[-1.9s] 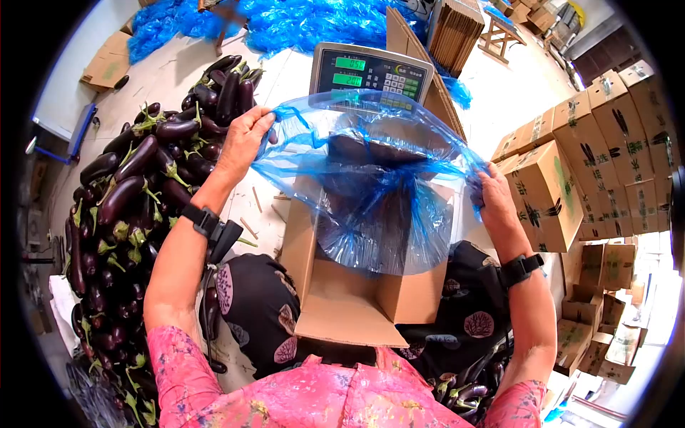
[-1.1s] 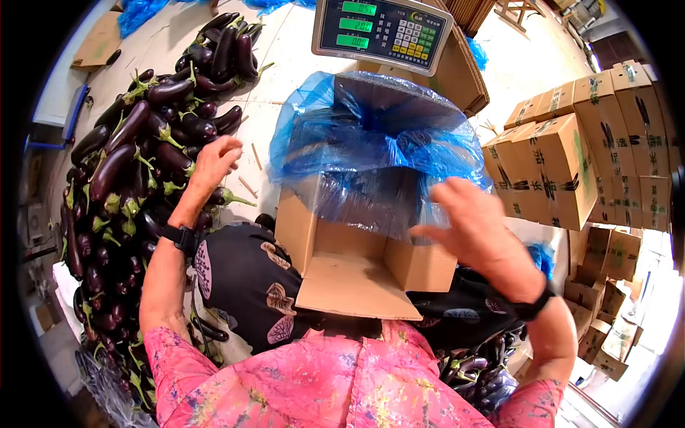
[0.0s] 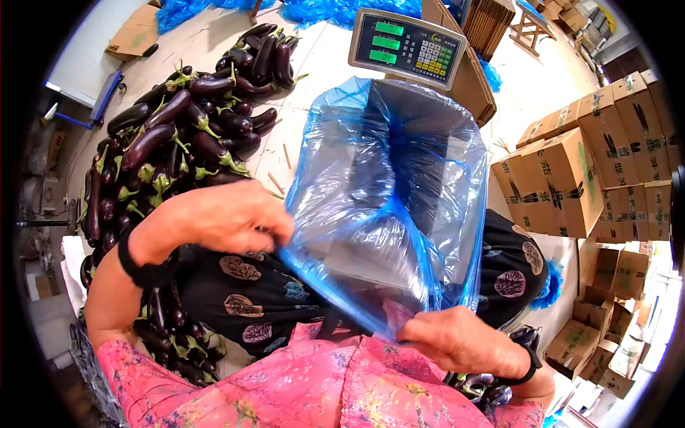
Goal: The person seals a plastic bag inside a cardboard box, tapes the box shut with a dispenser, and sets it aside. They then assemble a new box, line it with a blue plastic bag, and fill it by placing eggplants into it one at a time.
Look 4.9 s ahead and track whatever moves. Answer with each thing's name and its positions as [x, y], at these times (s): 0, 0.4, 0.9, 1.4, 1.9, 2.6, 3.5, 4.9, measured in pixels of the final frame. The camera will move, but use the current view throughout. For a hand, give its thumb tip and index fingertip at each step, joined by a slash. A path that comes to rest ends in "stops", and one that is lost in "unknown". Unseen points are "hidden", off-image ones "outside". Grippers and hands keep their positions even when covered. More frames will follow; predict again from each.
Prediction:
blue plastic bag: [385, 203] [383, 189] [401, 186] [397, 188] [379, 193] [390, 186] [377, 170] [382, 162]
open cardboard box: [385, 209] [385, 209] [395, 190] [397, 194] [392, 194] [404, 186] stops
dark straight eggplant: hidden hidden hidden hidden [236, 124] [246, 100] [254, 81] [300, 132]
long reddish-purple eggplant: [263, 59] [263, 59] [263, 59] [263, 59] [263, 59] [263, 59] [263, 59] [294, 107]
left hand: [268, 248]/[279, 244] [237, 232]/[245, 227] [311, 202]/[306, 205] [307, 205]/[301, 209] [299, 226]/[300, 230] [261, 96]/[255, 90] [264, 101]/[268, 105] [279, 115]/[273, 97]
right hand: [415, 348]/[410, 340] [372, 311]/[359, 294] [385, 280]/[377, 267] [458, 269]/[473, 244] [432, 243]/[449, 223] [350, 207]/[351, 200] [351, 206]/[356, 206] [352, 199]/[356, 197]

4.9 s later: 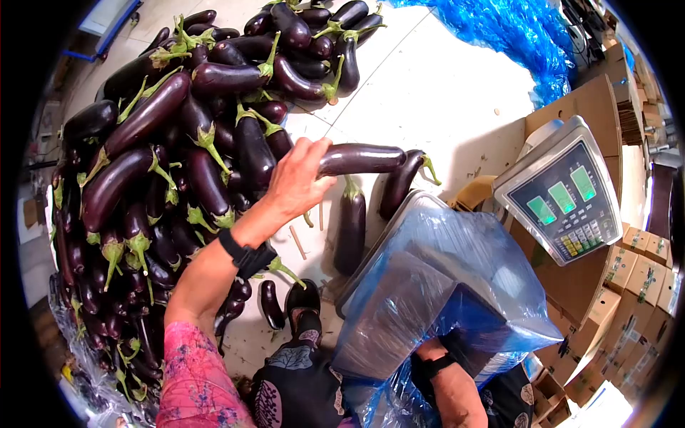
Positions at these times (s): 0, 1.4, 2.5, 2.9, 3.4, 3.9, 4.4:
blue plastic bag: [444, 300] [457, 307] stops
long reddish-purple eggplant: [355, 159] [319, 356] [301, 392] [306, 391] [301, 346] [292, 380] [300, 386]
left hand: [330, 179]/[328, 142] [247, 406]/[333, 416] [234, 424]/[291, 398] outside/[295, 415] [260, 401]/[228, 402] [265, 418]/[237, 420] [260, 411]/outside
right hand: [392, 322]/[395, 309] outside outside/[328, 413] outside/[336, 402] outside/[355, 387] outside/[326, 394] outside/[335, 388]

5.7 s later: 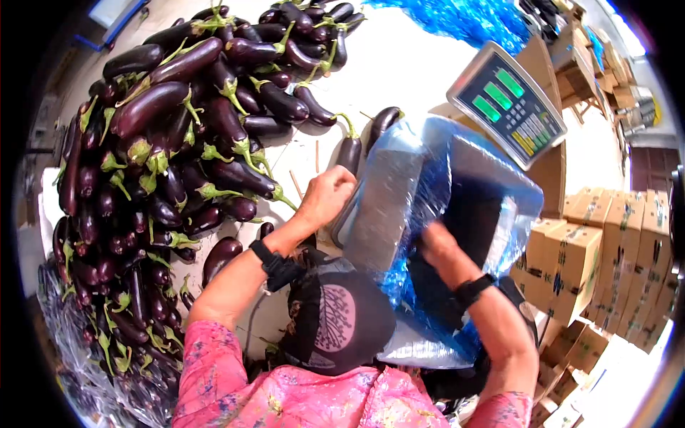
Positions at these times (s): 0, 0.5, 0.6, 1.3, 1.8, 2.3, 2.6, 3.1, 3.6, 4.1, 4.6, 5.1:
dark straight eggplant: [348, 158] [342, 164] [329, 157] [456, 267] [432, 257] hidden hidden hidden hidden hidden hidden hidden
purple eggplant with hooked stem: [383, 125] [383, 125] [383, 125] [383, 125] [383, 125] [381, 117] [344, 108] [463, 195] [491, 265] [479, 284] [474, 288] [475, 282]
left hand: [349, 185]/[350, 184] [345, 170]/[338, 162] [324, 159]/[332, 156] [445, 186]/[455, 159] [349, 170]/[347, 167] [387, 124]/[370, 120] [330, 97]/[353, 106] [424, 221]/[455, 157] [466, 242]/[507, 245] [444, 262]/[499, 254] [448, 283]/[495, 268] [456, 258]/[493, 265]
right hand: [416, 209]/[403, 209] [392, 228]/[398, 226] [394, 231]/[401, 226] [454, 320]/[473, 261] [420, 237]/[447, 216] [414, 247]/[423, 226] [409, 239]/[434, 218] [515, 217]/[481, 217] [492, 304]/[479, 271] [483, 327]/[475, 289] [483, 331]/[467, 328] [468, 331]/[462, 296]

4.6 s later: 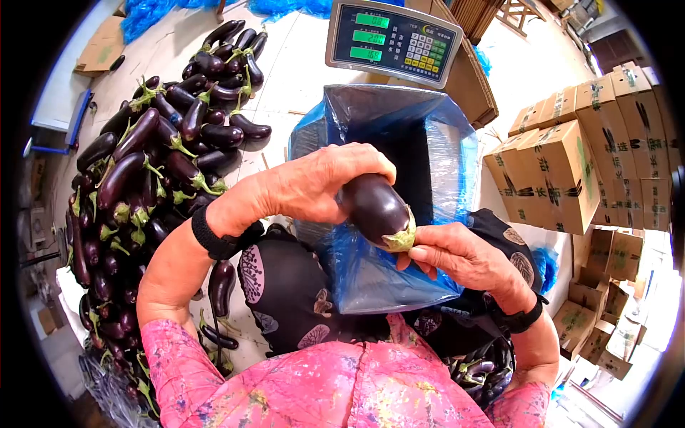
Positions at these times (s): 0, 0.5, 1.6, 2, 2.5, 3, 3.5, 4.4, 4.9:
purple eggplant with hooked stem: [377, 209] [391, 206] [391, 149] [386, 180] [387, 187] [391, 198] [392, 192] stops
plump dark eggplant: [222, 136] [222, 136] [222, 136] [222, 136] [222, 136] [222, 136] [222, 136] [215, 134] [192, 121]
left hand: [355, 215]/[392, 180] [368, 192]/[408, 182] [416, 100]/[407, 109] [401, 150]/[380, 139] [402, 154]/[366, 143] [410, 184]/[386, 170] [408, 178]/[385, 157] [237, 150]/[234, 124] [198, 124]/[181, 110]
right hand: [411, 251]/[398, 256] [398, 258]/[390, 227] [400, 225]/[402, 206] [388, 235]/[383, 238] [387, 262]/[399, 257] [394, 268]/[393, 261] [392, 275]/[399, 257] [334, 250]/[341, 235] [350, 211]/[348, 199]

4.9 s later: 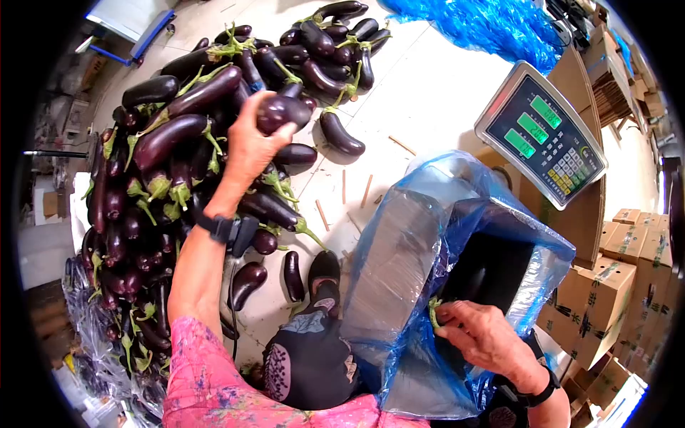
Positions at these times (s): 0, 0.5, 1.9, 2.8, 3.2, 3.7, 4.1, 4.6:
plump dark eggplant: [283, 113] [364, 289] [432, 303] [416, 310] stops
purple eggplant with long stem: [289, 91] hidden [314, 110] [500, 283] [458, 342] [446, 316] [444, 345] [309, 217]
left hand: [291, 125]/[274, 96] [296, 353]/[269, 173] [317, 126]/[296, 107] [442, 311]/[495, 228] [409, 324]/[440, 299] [359, 282]/[371, 268] [333, 234]/[339, 218] [312, 205]/[306, 171]
right hand: [442, 333]/[443, 315] [502, 398]/[481, 284] [408, 311]/[436, 279] [518, 316]/[512, 263] [442, 346]/[472, 323] [436, 334]/[464, 318] [438, 373]/[466, 331] [349, 304]/[357, 268]

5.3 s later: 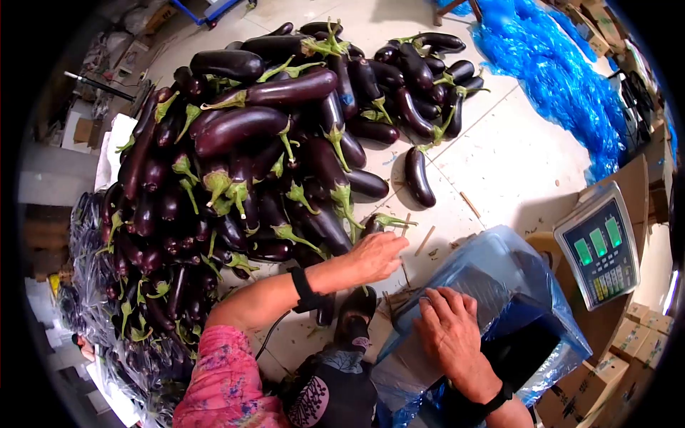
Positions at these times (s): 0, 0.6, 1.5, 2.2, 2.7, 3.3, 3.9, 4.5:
large reddish-purple eggplant: hidden hidden [472, 229] [475, 396] [476, 396] [468, 366] [462, 372] [465, 396]
glossy purple eggplant: hidden hidden hidden hidden [437, 259] [437, 259] [435, 232] [444, 302]
left hand: [391, 257]/[403, 238] [379, 132]/[372, 121] [418, 224]/[497, 206] [467, 403]/[484, 410] [473, 383]/[491, 383] [436, 303]/[446, 284] [414, 239]/[429, 214] [415, 354]/[442, 294]
right hand: [421, 323]/[424, 300] [425, 328]/[424, 307] [520, 348]/[520, 332] outside/[520, 415] [488, 410]/[499, 404] [458, 374]/[493, 360] [457, 375]/[488, 361] [484, 395]/[502, 378]

